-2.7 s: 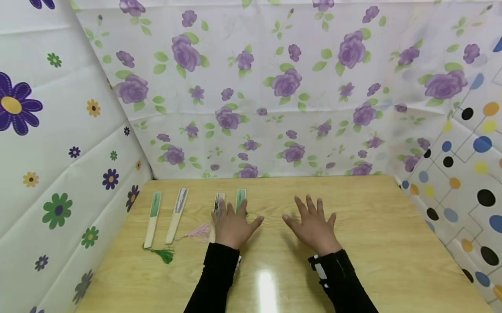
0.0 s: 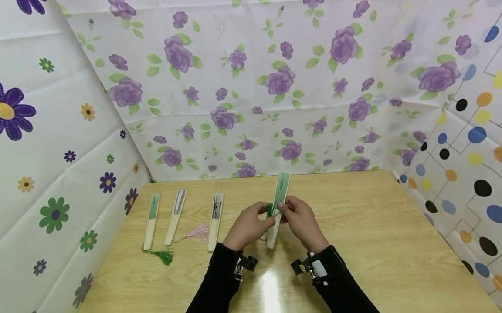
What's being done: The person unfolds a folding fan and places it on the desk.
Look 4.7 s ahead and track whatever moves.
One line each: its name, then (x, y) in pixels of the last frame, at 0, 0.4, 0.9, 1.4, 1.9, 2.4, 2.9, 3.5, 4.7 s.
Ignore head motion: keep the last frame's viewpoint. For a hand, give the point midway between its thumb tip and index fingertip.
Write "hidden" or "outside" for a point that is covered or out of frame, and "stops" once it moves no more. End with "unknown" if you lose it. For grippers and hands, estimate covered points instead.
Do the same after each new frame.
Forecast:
light green folding fan: (278, 209) (278, 207) (277, 208) (277, 208) (278, 203) (278, 203) (274, 200) (274, 196) (275, 192)

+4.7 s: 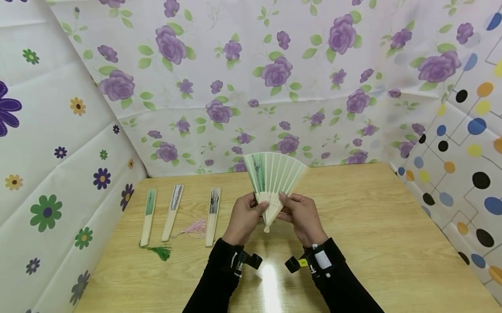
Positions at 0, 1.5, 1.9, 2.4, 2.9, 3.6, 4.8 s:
light green folding fan: (272, 187) (272, 183) (270, 182) (270, 181) (269, 178) (269, 177) (268, 172)
left hand: (265, 198) (263, 197) (261, 197) (260, 196) (258, 195) (257, 194) (255, 192)

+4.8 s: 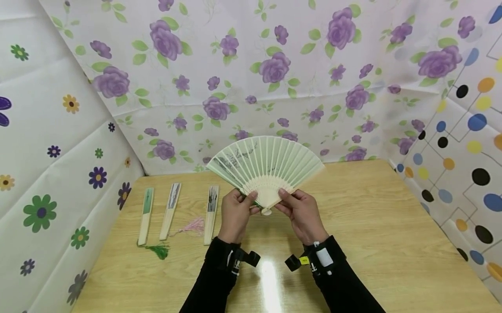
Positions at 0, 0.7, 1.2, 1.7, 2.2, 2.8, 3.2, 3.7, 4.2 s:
light green folding fan: (266, 170) (266, 167) (265, 166) (264, 164) (266, 163) (264, 163) (265, 162) (266, 159) (279, 159)
right hand: (276, 189) (279, 186) (278, 185) (278, 186) (280, 187) (281, 185) (284, 185) (285, 183) (295, 184)

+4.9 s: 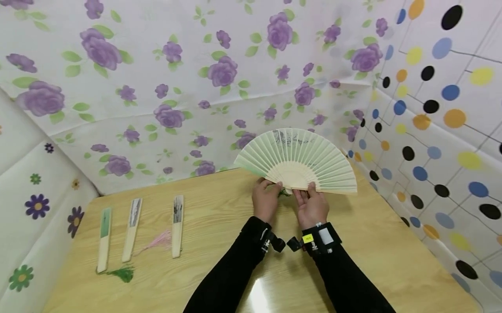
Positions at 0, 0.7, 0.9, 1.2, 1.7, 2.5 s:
light green folding fan: hidden (321, 172) (325, 175) (328, 174) stops

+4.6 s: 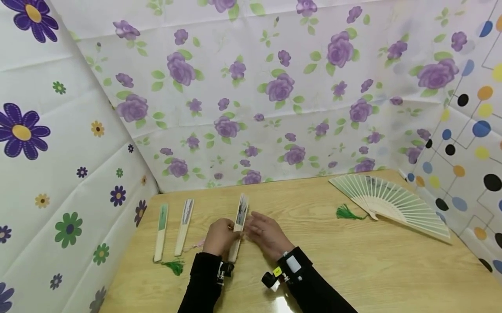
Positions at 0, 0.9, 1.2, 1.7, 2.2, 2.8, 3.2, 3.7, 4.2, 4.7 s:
white folding fan with blossom painting: (238, 228) (276, 211) (277, 208) (274, 205) (275, 201) (274, 200) (273, 198) stops
left hand: (239, 231) (277, 219) (277, 217) (274, 215) (274, 213) (273, 212) (271, 210) stops
right hand: (249, 214) (273, 203) (277, 203) (272, 202) (278, 204) (275, 204) (275, 202) stops

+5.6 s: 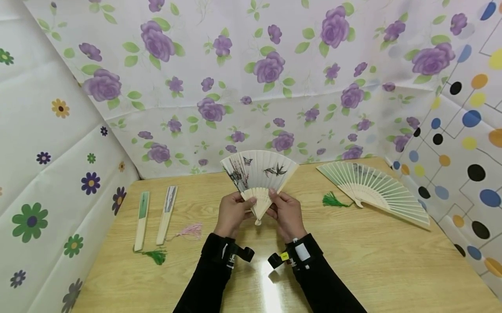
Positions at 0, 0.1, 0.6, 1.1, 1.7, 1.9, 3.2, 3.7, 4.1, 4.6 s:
white folding fan with blossom painting: (259, 183) (259, 182) (259, 181) (260, 180) (260, 179) (261, 178) (262, 175) (260, 172) (257, 172) (257, 169)
left hand: (253, 195) (253, 195) (253, 194) (253, 194) (252, 194) (252, 193) (249, 190) (248, 189) (244, 188) (242, 186)
right hand: (264, 189) (264, 189) (267, 188) (268, 187) (269, 186) (269, 186) (274, 185) (275, 185) (271, 185) (271, 185)

